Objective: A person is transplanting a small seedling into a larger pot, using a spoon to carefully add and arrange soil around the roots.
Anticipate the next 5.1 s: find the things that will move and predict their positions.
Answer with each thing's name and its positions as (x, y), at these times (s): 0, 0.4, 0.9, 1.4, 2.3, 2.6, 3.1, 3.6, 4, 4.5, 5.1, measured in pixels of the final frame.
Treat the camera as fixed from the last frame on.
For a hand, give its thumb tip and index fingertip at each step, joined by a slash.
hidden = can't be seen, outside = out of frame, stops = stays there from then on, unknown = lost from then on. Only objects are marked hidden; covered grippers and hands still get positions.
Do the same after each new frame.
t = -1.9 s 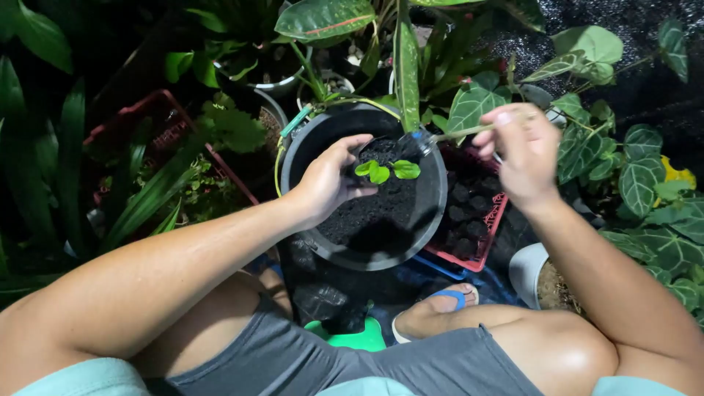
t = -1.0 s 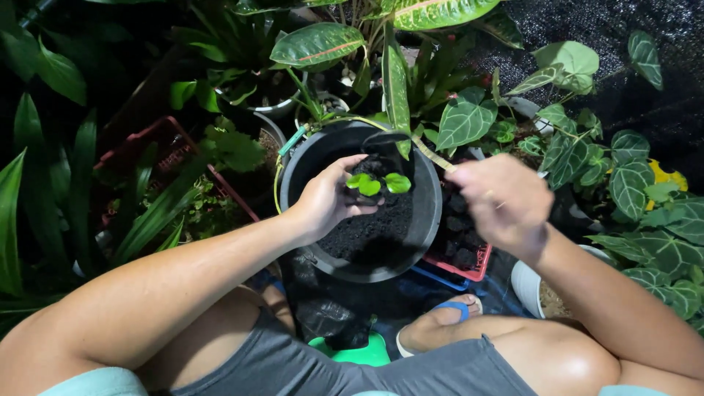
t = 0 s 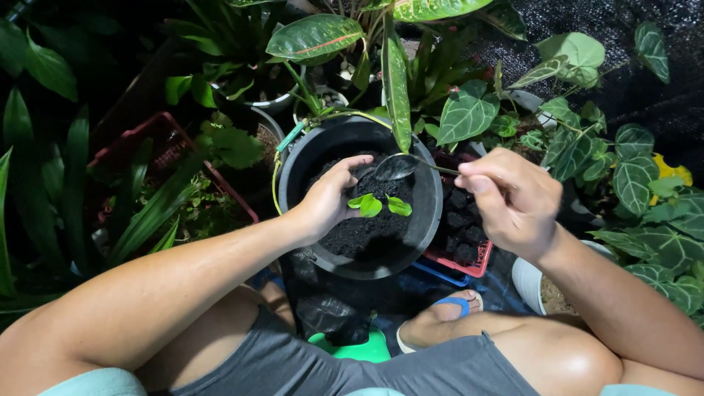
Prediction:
seedling in small black nursery bag: (372, 191) (373, 190) (371, 190) (370, 182) (369, 164) (375, 163) (391, 181) (377, 177) (364, 166) (348, 152) (350, 155)
long metal spoon: (442, 169) (438, 172) (437, 176) (451, 155) (385, 212) (396, 229) (396, 229) (396, 229) (390, 219) (389, 195) (438, 181)
left hand: (354, 180)/(373, 156) (354, 180)/(372, 158) (353, 179)/(371, 157) (343, 163)/(366, 150) (340, 169)/(362, 136) (346, 167)/(367, 139) (376, 153)/(398, 167) (360, 125)/(394, 174) (344, 120)/(383, 164) (329, 108)/(364, 141) (329, 110)/(364, 136)
right hand: (473, 172)/(458, 170) (464, 185)/(452, 176) (467, 193)/(454, 184) (504, 166)/(484, 171) (391, 242)/(395, 223) (400, 190)/(400, 167) (387, 213)/(393, 158) (385, 234)/(390, 155) (388, 247)/(395, 232) (397, 195)/(399, 192) (449, 178)/(450, 172)

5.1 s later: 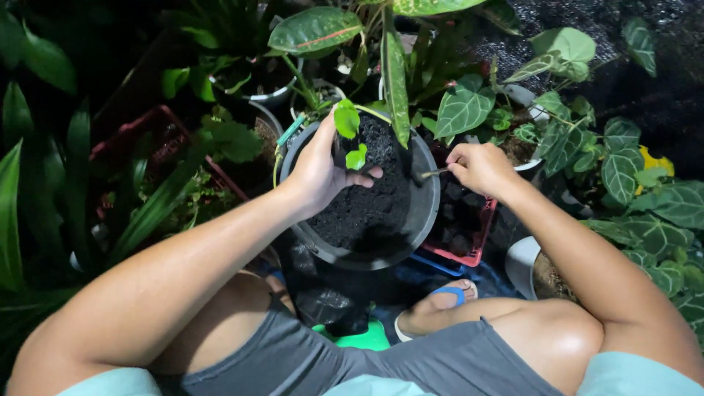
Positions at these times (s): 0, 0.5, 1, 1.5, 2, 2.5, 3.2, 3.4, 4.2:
seedling in small black nursery bag: (359, 145) (351, 138) (346, 136) (395, 115) (360, 144) (364, 148) (365, 140) (358, 141) (372, 141)
long metal spoon: (438, 172) (550, 49) (511, 110) (487, 148) (444, 165) (442, 170) (447, 171) (429, 171) (433, 168)
left hand: (339, 101)/(370, 127) (330, 101)/(359, 112) (313, 94)/(352, 122) (370, 91)/(402, 98) (341, 141)/(353, 134) (342, 150)/(358, 136) (346, 149)/(354, 130) (340, 153)/(343, 130) (344, 145)/(361, 129)
right hand: (449, 168)/(449, 163) (573, 26)/(564, 28) (522, 133)/(497, 133) (526, 169)/(502, 152) (463, 163)/(438, 158) (465, 168)/(440, 160) (464, 171)/(440, 161) (452, 172)/(426, 165) (464, 172)/(440, 164)

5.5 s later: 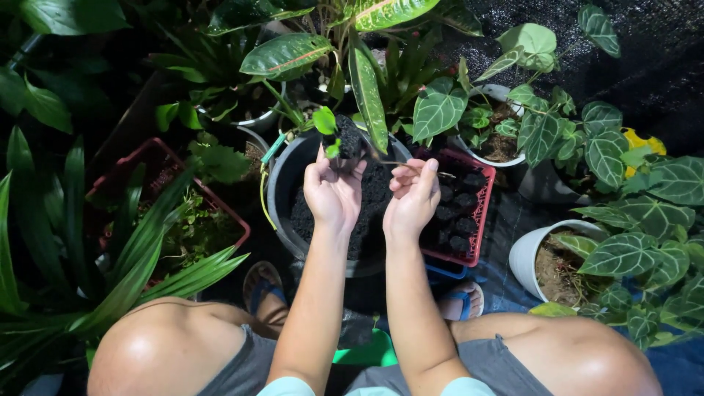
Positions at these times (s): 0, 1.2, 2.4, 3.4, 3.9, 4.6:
seedling in small black nursery bag: (344, 144) (343, 150) (344, 157) (350, 162) stops
left hand: (326, 161)/(328, 130) (323, 150)/(337, 158) (321, 144)/(337, 156) (333, 141)/(364, 161) (337, 145)/(368, 166) (341, 146)/(364, 160)
right hand: (435, 162)/(410, 162) (440, 165)/(416, 161) (441, 162)/(415, 162) (449, 161)/(424, 162) stops

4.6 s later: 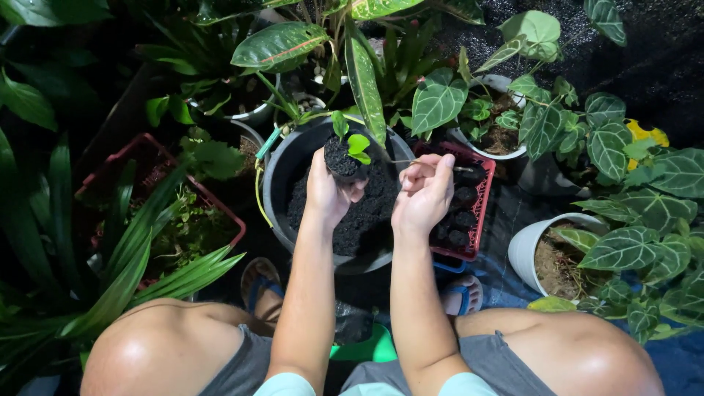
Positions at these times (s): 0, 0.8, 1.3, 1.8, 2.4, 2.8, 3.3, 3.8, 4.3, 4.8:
seedling in small black nursery bag: (347, 158) (344, 169) (345, 167) (344, 154) (318, 137) (309, 136) (340, 145) (345, 156) (368, 148) (331, 161)
long metal spoon: (411, 162) (413, 162) (411, 165) (411, 163) (375, 166) (357, 186) hidden hidden hidden hidden
left hand: (338, 142)/(362, 156) (341, 151)/(361, 164) (330, 133)/(367, 158) (317, 135)/(340, 150) (291, 136)/(312, 141) (284, 137)/(302, 143) (310, 136)/(318, 122) (314, 138)/(331, 127) (300, 149)/(325, 135) (303, 140)/(319, 130)
right hand: (451, 158)/(424, 158) (446, 152)/(419, 158) (445, 153)/(418, 158) (447, 157)/(419, 157) (379, 163)/(374, 162) (348, 186)/(361, 171) (319, 182)/(341, 118) (327, 181)/(361, 107) (341, 172)/(432, 79) (325, 187)/(370, 107)

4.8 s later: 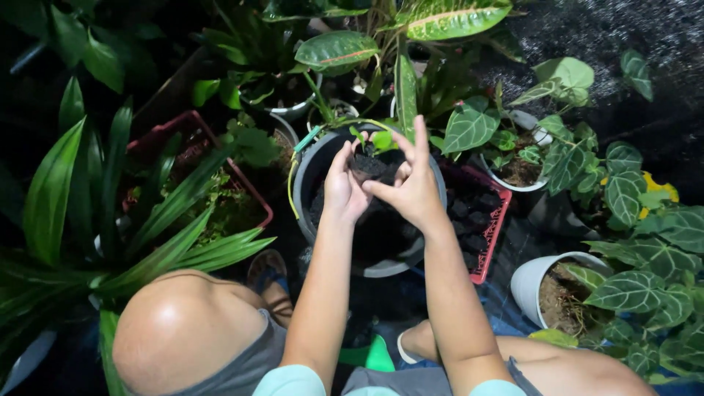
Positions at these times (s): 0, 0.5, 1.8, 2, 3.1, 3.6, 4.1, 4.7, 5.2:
seedling in small black nursery bag: (374, 163) (422, 152) (350, 143) (349, 143) (422, 159) (429, 140) (366, 156) (410, 138) (373, 151)
left hand: (348, 140)/(363, 133) (346, 142)/(375, 136) (328, 127)/(344, 123) (325, 126)/(346, 119) (409, 138)/(423, 143) (352, 135)/(383, 134) (341, 142)/(359, 132) (331, 136)/(368, 136) (350, 133)/(370, 133)
right hand: (367, 185)/(424, 118) (387, 172)/(487, 113) (330, 169)/(333, 120) (329, 168)/(336, 116) (407, 185)/(436, 140) (390, 159)/(442, 107) (354, 188)/(383, 133) (375, 151)/(420, 104) (360, 180)/(380, 126)

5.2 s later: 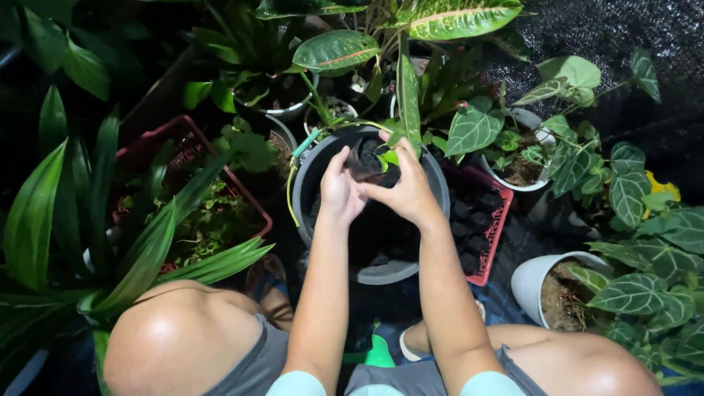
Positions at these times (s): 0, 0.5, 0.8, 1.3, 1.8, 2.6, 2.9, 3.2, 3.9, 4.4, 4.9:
seedling in small black nursery bag: (373, 161) (435, 160) (376, 165) (389, 166) (371, 165) (452, 176) (376, 163) (390, 170) (379, 169) (392, 171) (428, 156)
left hand: (349, 142)/(369, 142) (346, 141)/(383, 144) (347, 145)/(377, 147) (355, 149)/(378, 151) (339, 144)/(365, 143) (348, 147)/(379, 145) (345, 147)/(371, 143) (368, 146)/(392, 156) (347, 139)/(386, 141) (367, 149)/(389, 156) (362, 154)/(373, 142)
right hand: (360, 192)/(380, 135) (398, 175)/(447, 121) (352, 204)/(387, 167) (371, 183)/(394, 147) (358, 202)/(381, 141) (408, 188)/(467, 139) (364, 193)/(391, 143) (380, 197)/(397, 139) (375, 191)/(399, 133) (373, 183)/(397, 141) (394, 172)/(434, 131)

